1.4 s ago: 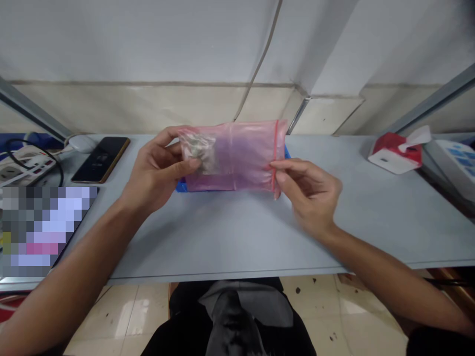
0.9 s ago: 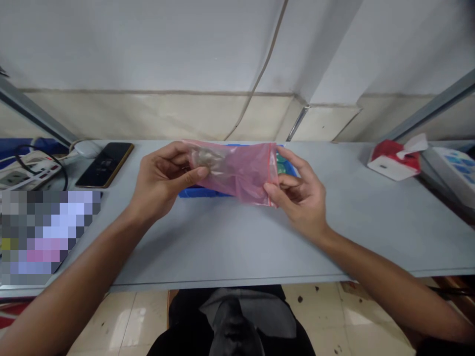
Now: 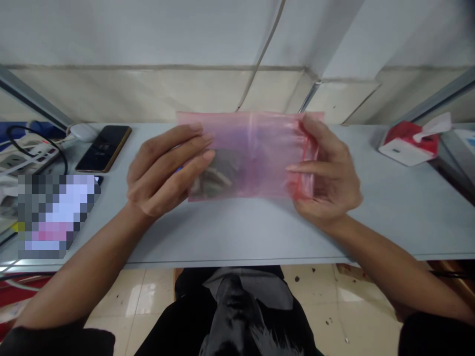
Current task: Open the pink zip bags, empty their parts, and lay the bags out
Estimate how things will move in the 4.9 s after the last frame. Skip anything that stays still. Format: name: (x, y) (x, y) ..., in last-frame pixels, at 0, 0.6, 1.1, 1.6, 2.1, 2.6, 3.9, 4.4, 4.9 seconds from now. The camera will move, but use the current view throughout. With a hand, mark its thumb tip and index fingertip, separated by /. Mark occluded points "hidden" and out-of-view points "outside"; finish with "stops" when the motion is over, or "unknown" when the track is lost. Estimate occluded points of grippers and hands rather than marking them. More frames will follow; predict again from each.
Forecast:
pink zip bag with small parts: (249, 156) (266, 153) (246, 165) (194, 121) (203, 128) (201, 126) hidden (197, 132) (197, 132)
left hand: (200, 168)/(207, 161) (221, 158)/(221, 148) (233, 169)/(237, 166) (195, 136)/(187, 107) (206, 151)/(212, 136) (197, 147)/(205, 138) (212, 149)/(218, 138) (214, 156)/(219, 140) (223, 175)/(224, 172)
right hand: (288, 180)/(289, 171) (305, 151)/(282, 158) (258, 186)/(252, 162) (258, 190)/(244, 182) (256, 195)/(242, 195) (255, 199)/(241, 198) (258, 192)/(243, 191) (260, 175)/(252, 168) (262, 172)/(251, 171)

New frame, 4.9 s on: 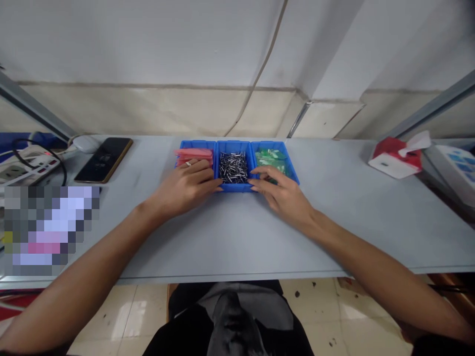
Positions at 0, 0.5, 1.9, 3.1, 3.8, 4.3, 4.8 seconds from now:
left hand: (220, 188)/(221, 185) (215, 183)/(220, 181) (222, 193)/(210, 196) (223, 195)/(212, 197) (222, 192)/(218, 192) (215, 189)/(230, 184) (225, 197)/(211, 196)
right hand: (257, 186)/(247, 184) (254, 183)/(244, 180) (252, 191)/(244, 188) (250, 195)/(243, 193) (254, 193)/(243, 191) (255, 192)/(243, 191) (249, 196)/(252, 192)

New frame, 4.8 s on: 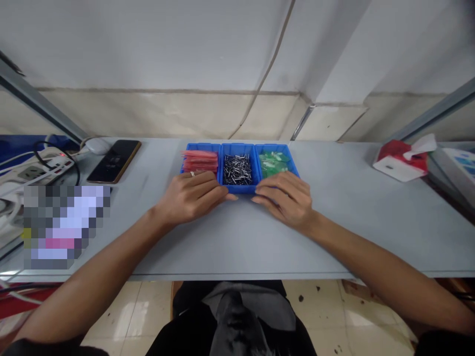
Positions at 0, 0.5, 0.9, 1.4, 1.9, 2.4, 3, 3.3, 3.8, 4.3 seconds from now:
stack of pink zip bags: (200, 162) (200, 162) (200, 162) (193, 169) (194, 170) (204, 111) (234, 228) (234, 228) (226, 231) (213, 221)
left hand: (231, 197)/(218, 196) (229, 194)/(213, 197) (160, 136)/(177, 148) (158, 137)/(183, 141) (158, 139)/(183, 145) (157, 141)/(166, 143) (206, 202)/(201, 178) (224, 186)/(231, 178) (205, 225)/(203, 227) (190, 226)/(194, 206)
right hand: (254, 197)/(258, 193) (254, 198)/(256, 196) (252, 183)/(247, 176) (207, 171)/(168, 143) (198, 173)/(173, 150) (208, 146)/(186, 91) (256, 220)/(247, 186) (257, 189)/(252, 185) (235, 264)/(206, 215) (221, 246)/(204, 208)

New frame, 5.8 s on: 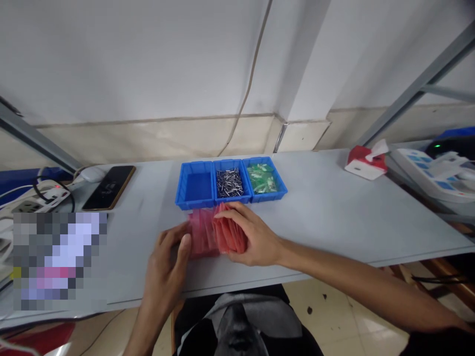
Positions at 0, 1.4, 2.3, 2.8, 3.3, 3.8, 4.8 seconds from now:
stack of pink zip bags: (217, 231) (221, 230) (227, 230) (229, 228) (230, 228) (234, 230) (245, 231)
left hand: (191, 237)/(191, 224) (214, 253)/(217, 233) (225, 254)/(229, 234) (232, 252)/(238, 240) (238, 254)/(242, 236) (249, 253)/(252, 238) (267, 255)/(269, 240)
right hand: (227, 256)/(217, 217) (229, 262)/(222, 216) (242, 260)/(230, 217) (247, 259)/(237, 215) (254, 266)/(239, 215) (260, 262)/(247, 216) (289, 238)/(275, 214)

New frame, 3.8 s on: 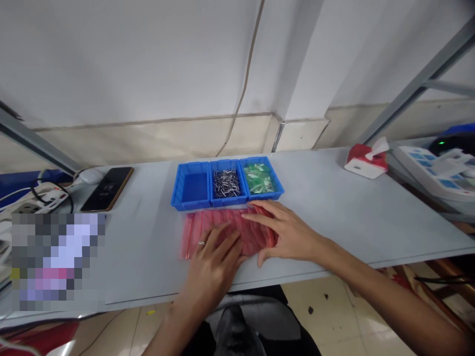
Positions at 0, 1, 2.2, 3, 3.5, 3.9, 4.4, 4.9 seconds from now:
stack of pink zip bags: (229, 231) (241, 232) (242, 232) (241, 231) (241, 231) (245, 229) (246, 229) (234, 231)
left hand: (244, 255)/(246, 240) (262, 257)/(265, 242) (289, 254)/(284, 228) (287, 257)/(291, 241) (281, 255)/(283, 232) (298, 248)/(291, 231) (244, 255)/(249, 235) (243, 250)/(250, 232)
right hand: (255, 264)/(242, 217) (284, 239)/(270, 216) (306, 234)/(297, 211) (302, 226)/(293, 212) (314, 228)/(301, 216) (324, 223)/(316, 214) (302, 246)/(289, 227) (277, 242)/(268, 222)

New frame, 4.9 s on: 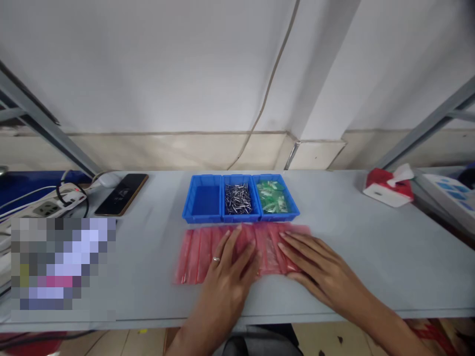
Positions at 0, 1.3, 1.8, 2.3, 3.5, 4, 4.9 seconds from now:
bunch of small metal screws: (238, 199) (238, 199) (238, 199) (238, 199) (232, 202) (233, 199) (203, 233)
left hand: (254, 274)/(261, 255) (210, 266)/(219, 245) (238, 268)/(248, 251) (241, 263)/(248, 241) (224, 219)/(232, 196) (223, 210)/(228, 202) (190, 262)/(193, 246)
right hand: (291, 269)/(281, 245) (258, 268)/(246, 246) (296, 268)/(284, 247) (283, 251)/(272, 233) (233, 206)/(228, 193) (233, 202)/(230, 197) (215, 233)/(206, 234)

